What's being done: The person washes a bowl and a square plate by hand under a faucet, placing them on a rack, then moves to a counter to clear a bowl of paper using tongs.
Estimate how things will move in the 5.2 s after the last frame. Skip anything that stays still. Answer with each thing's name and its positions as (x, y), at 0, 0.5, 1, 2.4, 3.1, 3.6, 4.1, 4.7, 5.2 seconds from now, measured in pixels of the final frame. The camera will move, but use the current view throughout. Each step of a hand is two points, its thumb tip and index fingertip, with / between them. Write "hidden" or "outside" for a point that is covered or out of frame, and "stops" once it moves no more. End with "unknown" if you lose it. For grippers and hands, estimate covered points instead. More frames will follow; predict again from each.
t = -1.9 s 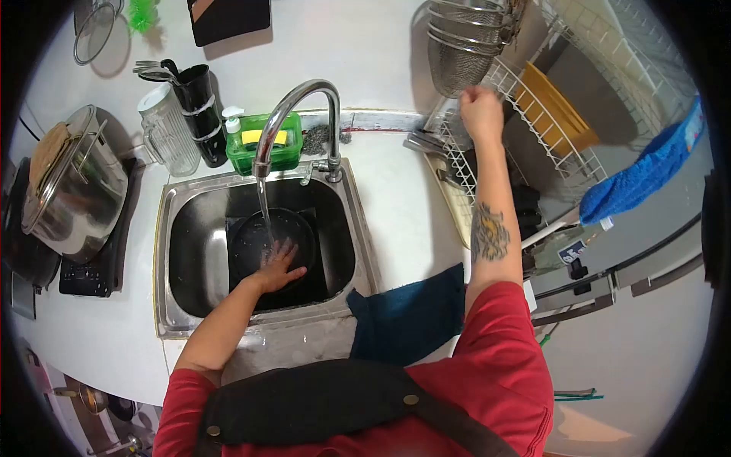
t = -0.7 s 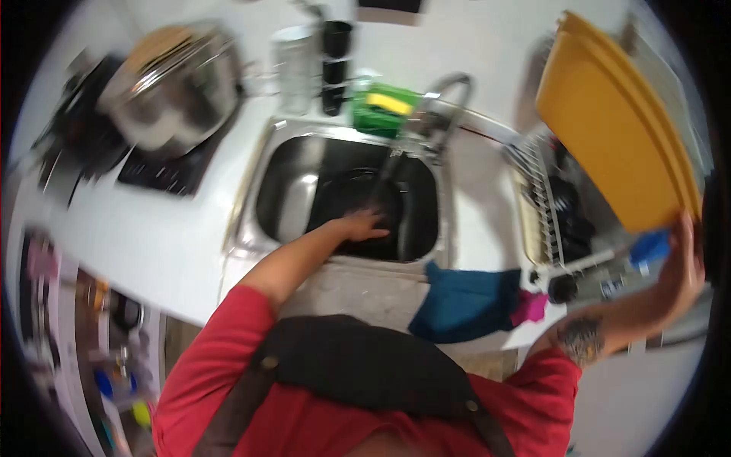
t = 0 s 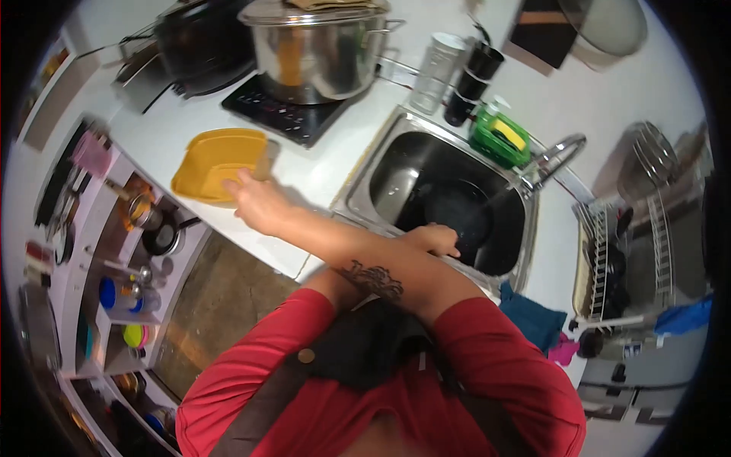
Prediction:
black bowl: (457, 215) (453, 209) (468, 198) (454, 207) (453, 201) (459, 205) (477, 209) (464, 204) (469, 207)
left hand: (454, 254)/(450, 241) (460, 231)/(462, 227) (488, 171)/(489, 171) (483, 179)/(475, 183) (484, 228)/(485, 197) (466, 168)/(460, 157) (514, 173)/(493, 169) (466, 164)/(457, 179) (467, 182)/(472, 189)
right hand: (238, 205)/(237, 190) (503, 178)/(497, 178) (487, 165)/(492, 153) (498, 201)/(488, 205) (502, 215)/(491, 205) (488, 219)/(485, 216) (496, 216)/(481, 207) (497, 206)/(494, 214) (481, 228)/(472, 225)

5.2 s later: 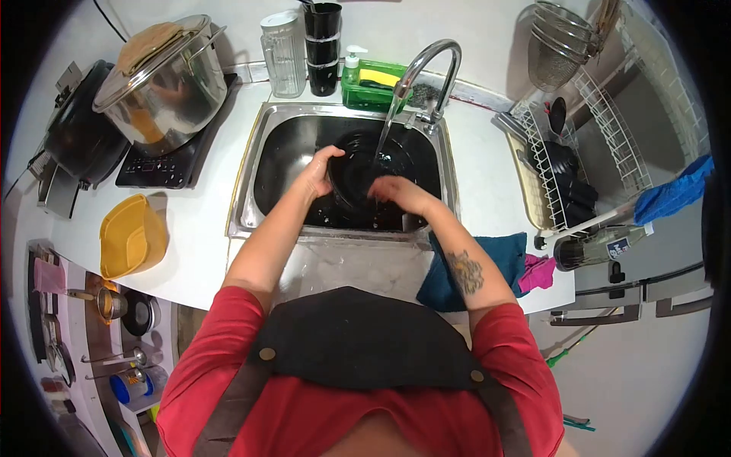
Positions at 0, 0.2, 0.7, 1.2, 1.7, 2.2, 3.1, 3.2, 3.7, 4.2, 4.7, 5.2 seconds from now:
black bowl: (368, 169) (389, 182) (379, 155) (374, 185) (469, 169) (569, 152) (572, 124) (570, 120) (571, 125) (588, 163) (571, 155) (564, 155)
left hand: (342, 148)/(355, 151) (366, 153)/(377, 160) (337, 146)/(355, 149) (354, 163)/(364, 162) (389, 219)/(379, 193) (375, 227)/(382, 198) stops
right hand: (374, 188)/(368, 189) (365, 152)/(376, 158) (389, 199)/(378, 191) (405, 217)/(397, 203) (508, 167)/(502, 160) (588, 172)/(588, 163) (580, 148)/(579, 139) (574, 142)/(573, 134) (581, 151)/(581, 141) (604, 182)/(602, 187) (591, 170)/(592, 178) (582, 164)/(589, 168)

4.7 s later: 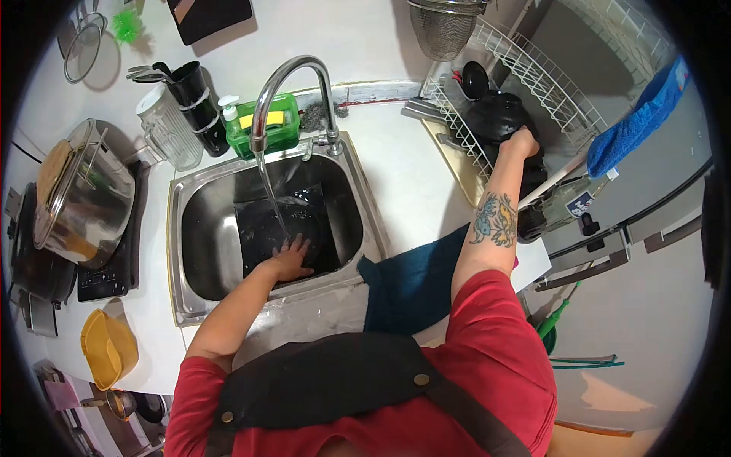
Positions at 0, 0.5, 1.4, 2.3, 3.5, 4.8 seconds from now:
black bowl: (286, 228) (286, 228) (277, 211) (281, 210) (278, 217) (281, 220)
left hand: (312, 272)/(307, 237) (310, 266)/(310, 238) (233, 196)/(249, 190) (262, 215)/(254, 225) (267, 208)/(247, 185) (270, 250)/(269, 240)
right hand: (524, 128)/(530, 134) (512, 124)/(522, 126) (246, 229)/(241, 206) (287, 187)/(283, 206) (296, 195)/(277, 205) (293, 205)/(281, 211)

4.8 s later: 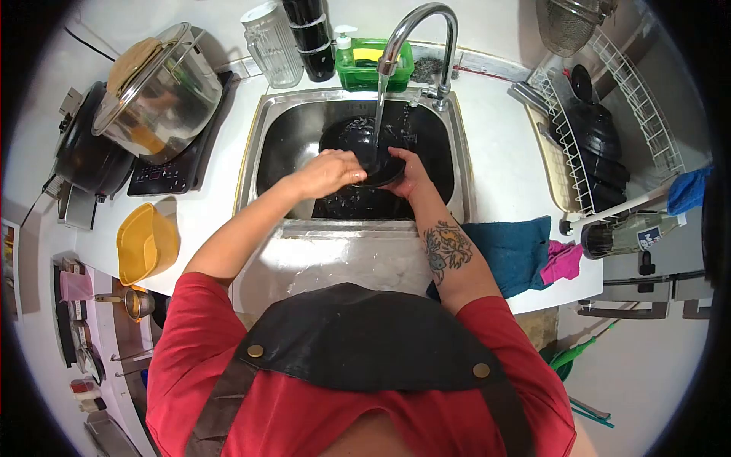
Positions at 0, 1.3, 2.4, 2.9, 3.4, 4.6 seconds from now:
black bowl: (593, 130) (593, 130) (607, 128) (613, 123) hidden hidden
black bowl: (368, 160) (391, 176) (582, 127) (590, 124) (595, 124) (594, 129)
black bowl: hidden hidden (376, 173) (376, 173) (376, 173) (359, 156)
left hand: (361, 180)/(360, 171) (390, 165)/(387, 148) (552, 103)/(551, 105) (578, 117)/(572, 114) (593, 123)/(590, 123) (358, 119)/(364, 123)
right hand: (391, 145)/(376, 148) (449, 129)/(454, 131) (613, 118)/(611, 104) (619, 116)/(623, 116) (607, 119)/(613, 108) (344, 103)/(349, 106)

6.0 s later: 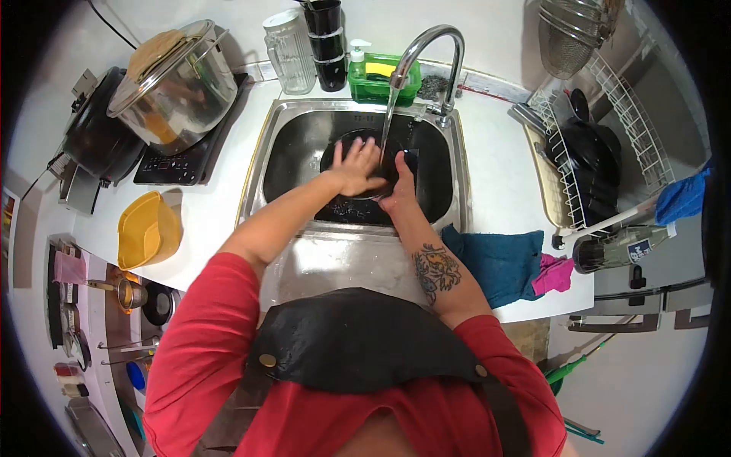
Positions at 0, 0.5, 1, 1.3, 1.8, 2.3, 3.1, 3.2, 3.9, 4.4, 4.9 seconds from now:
black bowl: (363, 166) (378, 171) (373, 159) (374, 158) (366, 174) (397, 160) (356, 160) (362, 163) (355, 149) (345, 156) (324, 148)
left hand: (381, 177)/(381, 148) (401, 161)/(399, 158) (394, 166)/(387, 136) (371, 195)/(364, 174) (367, 135)/(363, 143) (370, 140)/(371, 153) (399, 184)/(397, 154) (390, 169)/(385, 135) (333, 146)/(338, 147) (337, 156)/(321, 127) (286, 140)/(303, 140)
right hand: (401, 149)/(379, 149) (412, 157)/(391, 157) (403, 147)/(385, 151) (410, 141)/(388, 144) (363, 117)/(366, 120) (436, 123)/(430, 137) (398, 148)/(389, 147) (399, 150)/(393, 145) (385, 154)/(384, 144) (368, 164)/(369, 163) (396, 60)/(394, 57)

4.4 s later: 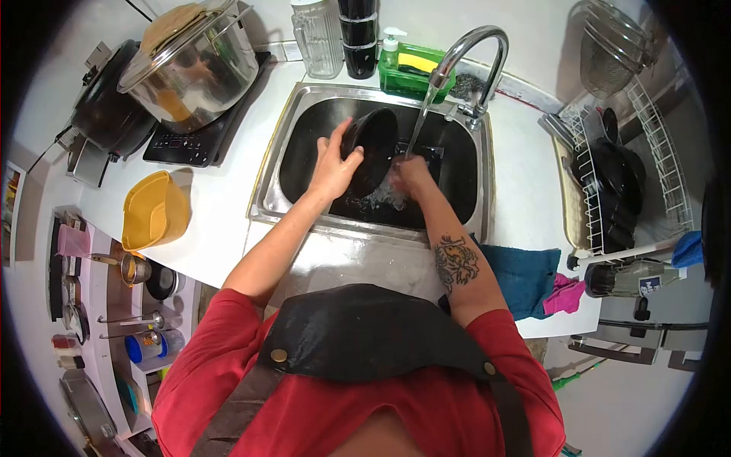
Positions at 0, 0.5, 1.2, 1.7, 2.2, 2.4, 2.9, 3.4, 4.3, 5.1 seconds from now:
black bowl: (370, 151) (348, 140) (361, 141) (359, 143) (344, 158) (354, 159) (349, 164) (360, 152) (385, 140) (411, 169)
yellow and green sponge: (416, 63) (415, 66) (417, 52) (345, 123) (351, 151) (343, 125) (354, 139) (402, 132) (410, 158) (416, 69)
left hand: (363, 151)/(347, 118) (308, 128)/(326, 130) (323, 129)/(341, 131) (327, 128)/(329, 125) (309, 136)/(317, 134) (321, 138)/(329, 138) (316, 138)/(331, 137) (332, 138)/(338, 135) (373, 158)/(377, 154) (377, 156)/(372, 140)
right hand: (392, 160)/(393, 158) (432, 54)/(429, 51) (425, 54)/(434, 42) (335, 130)/(352, 104) (346, 164)/(351, 152) (339, 118)/(351, 118) (354, 144)/(360, 134) (397, 136)/(401, 125) (422, 140)/(417, 137) (431, 46)/(431, 57)

